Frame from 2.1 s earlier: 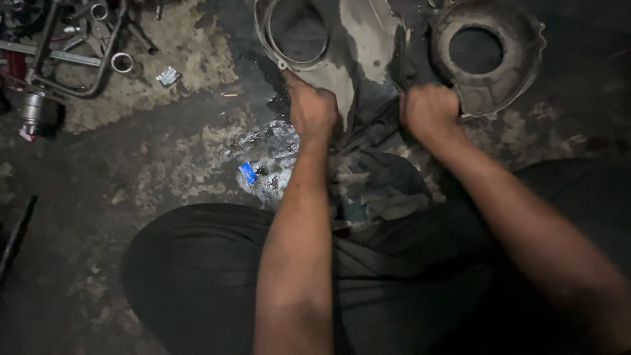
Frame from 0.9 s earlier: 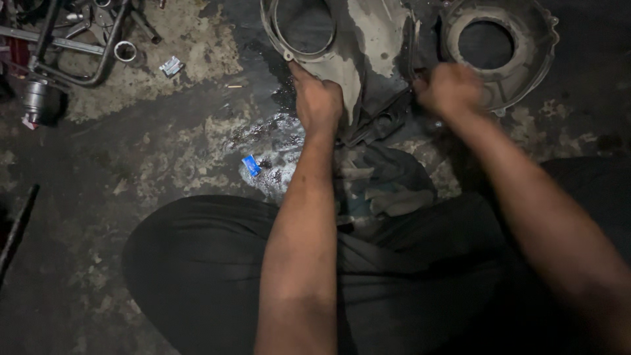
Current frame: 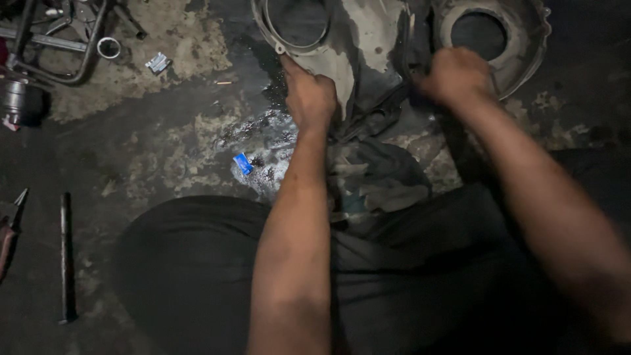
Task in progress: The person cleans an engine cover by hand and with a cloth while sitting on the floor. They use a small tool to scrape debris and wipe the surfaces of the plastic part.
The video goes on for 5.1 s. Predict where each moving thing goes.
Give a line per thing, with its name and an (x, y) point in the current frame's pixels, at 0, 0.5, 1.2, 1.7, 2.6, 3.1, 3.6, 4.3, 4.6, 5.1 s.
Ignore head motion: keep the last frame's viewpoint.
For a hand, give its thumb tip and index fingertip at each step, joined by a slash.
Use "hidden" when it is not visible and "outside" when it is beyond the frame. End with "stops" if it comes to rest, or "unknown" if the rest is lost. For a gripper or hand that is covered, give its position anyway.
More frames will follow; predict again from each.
small green-handled screwdriver: (414, 75) (403, 93) (407, 108) (422, 99) (413, 105) (430, 94) (420, 80) (407, 90) (409, 86) (420, 84)
right hand: (414, 80)/(439, 77) (403, 101)/(418, 98) (414, 107)/(417, 101) (426, 99)/(436, 90) (422, 103)/(427, 103) (435, 95)/(451, 88) (423, 83)/(441, 85) (414, 94)/(425, 92) (417, 90)/(441, 89) (429, 84)/(426, 78)

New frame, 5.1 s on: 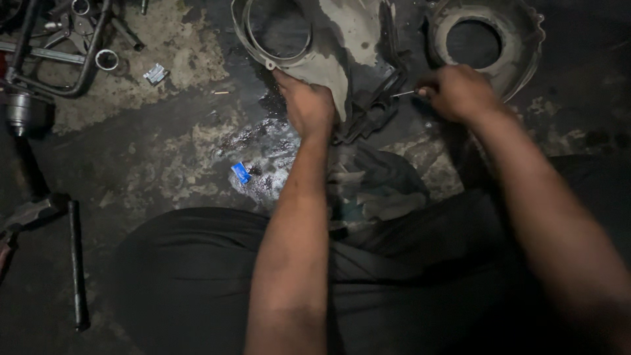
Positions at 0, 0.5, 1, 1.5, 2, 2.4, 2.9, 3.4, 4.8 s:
large grey plastic engine cover: (325, 49) (325, 45) (351, 37) (322, 47) (318, 50) (318, 50) (319, 47) (320, 47) (315, 45)
small green-handled screwdriver: (412, 93) (407, 86) (411, 79) (406, 85) (408, 83) (410, 81) (407, 100) (420, 93) (433, 77)
left hand: (316, 85)/(269, 68) (318, 80)/(270, 61) (318, 73)/(284, 35) (303, 82)/(264, 62) (303, 84)/(262, 66) (304, 82)/(262, 65) (302, 82)/(263, 63) (305, 79)/(262, 59) (301, 82)/(258, 63)
right hand: (421, 92)/(419, 87) (412, 93)/(416, 86) (415, 90)/(411, 79) (408, 97)/(403, 88) (408, 95)/(409, 85) (411, 92)/(411, 82) (410, 91)/(416, 90) (409, 93)/(417, 88) (362, 169)/(379, 152)

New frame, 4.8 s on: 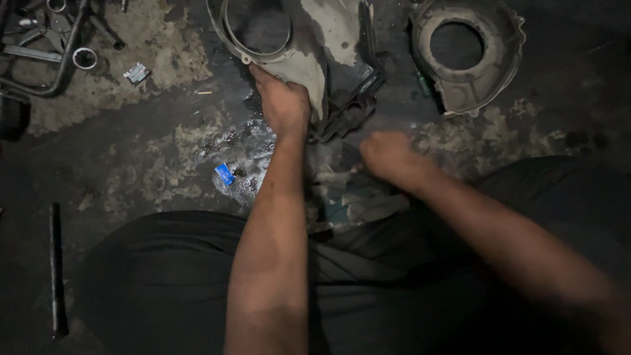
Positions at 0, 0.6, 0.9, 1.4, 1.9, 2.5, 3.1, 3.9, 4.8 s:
large grey plastic engine cover: (304, 47) (305, 49) (308, 51) (301, 45) (303, 48) (304, 44) (294, 33) (280, 28) (319, 32)
dark grey cleaning cloth: (363, 179) (377, 140) (371, 145) (371, 147) (374, 148) (373, 141) (370, 150) (378, 159) (378, 159)
left hand: (290, 84)/(246, 65) (292, 86)/(248, 64) (293, 87)/(250, 64) (285, 81)/(246, 64) (290, 83)/(250, 65) (292, 82)/(253, 66) (292, 87)/(253, 71) (280, 78)/(246, 73) (302, 82)/(264, 57)
right hand: (352, 171)/(369, 154) (382, 102)/(394, 73) (384, 107)/(385, 95) (383, 123)/(384, 108) (383, 111)/(384, 88) (379, 111)/(383, 90) (363, 139)/(356, 118) (384, 106)/(399, 102) (422, 94)/(434, 82)

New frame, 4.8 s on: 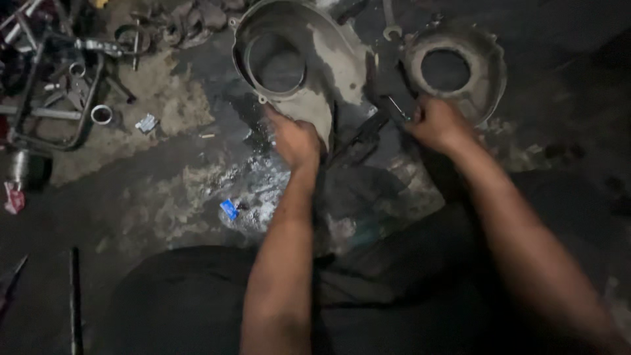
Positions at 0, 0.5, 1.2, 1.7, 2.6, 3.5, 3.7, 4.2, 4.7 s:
large grey plastic engine cover: (311, 77) (304, 75) (319, 42) (317, 85) (350, 70) (353, 86) (341, 64) (354, 59) (358, 59)
small green-handled screwdriver: (406, 116) (399, 88) (458, 69) (442, 79) (397, 108) (413, 104) (416, 93) (387, 93) (405, 95)
left hand: (298, 122)/(262, 102) (290, 114)/(253, 84) (279, 87)/(262, 32) (288, 125)/(264, 96) (301, 106)/(291, 56) (306, 115)/(283, 72) (303, 95)/(275, 48) (313, 91)/(277, 49) (313, 91)/(291, 43)
right hand: (409, 124)/(419, 112) (407, 96)/(410, 92) (463, 70)/(466, 69) (437, 68)/(438, 70) (408, 82)/(402, 86) (416, 82)/(419, 85) (419, 77)/(423, 75) (397, 99)/(391, 88) (405, 91)/(408, 86)

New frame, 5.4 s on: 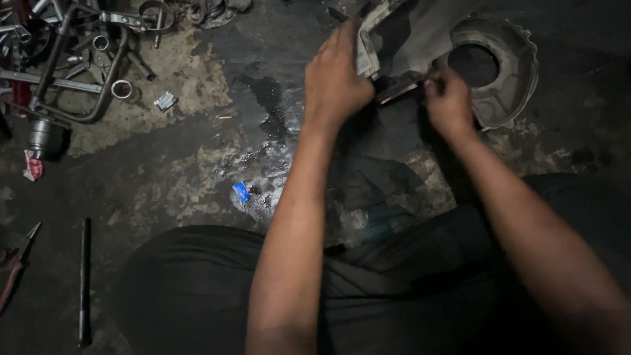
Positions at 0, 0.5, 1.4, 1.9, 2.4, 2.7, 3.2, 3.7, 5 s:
small green-handled screwdriver: (430, 81) (430, 82) (430, 79) (428, 80) (428, 80) (427, 81) (428, 83) (422, 91) (419, 85)
right hand: (428, 82)/(433, 77) (428, 85)/(433, 82) (428, 85)/(430, 77) (425, 86)/(428, 81) (427, 86)/(431, 78) (425, 85)/(429, 80) (425, 84)/(433, 70) (414, 92)/(421, 85) (418, 89)/(426, 83)

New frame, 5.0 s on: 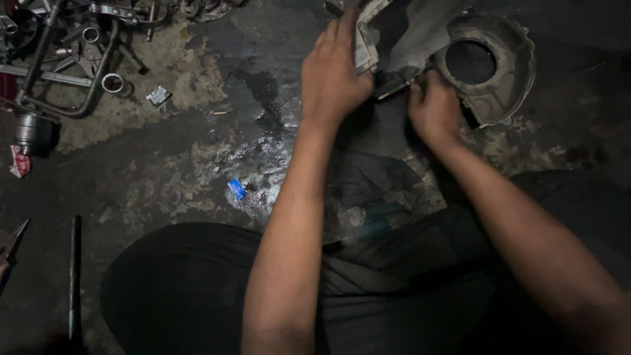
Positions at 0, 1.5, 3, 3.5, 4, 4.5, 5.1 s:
large grey plastic engine cover: (402, 33) (401, 38) (405, 36) (420, 14) (415, 22) stops
small green-handled screwdriver: (415, 83) (411, 77) (405, 78) (404, 85) (402, 88) (410, 78) (400, 88)
right hand: (415, 86)/(423, 81) (412, 82)/(420, 73) (403, 91)/(413, 78) (402, 97)/(411, 79) (401, 99)/(412, 80) (409, 85)/(431, 66) (401, 93)/(415, 77)

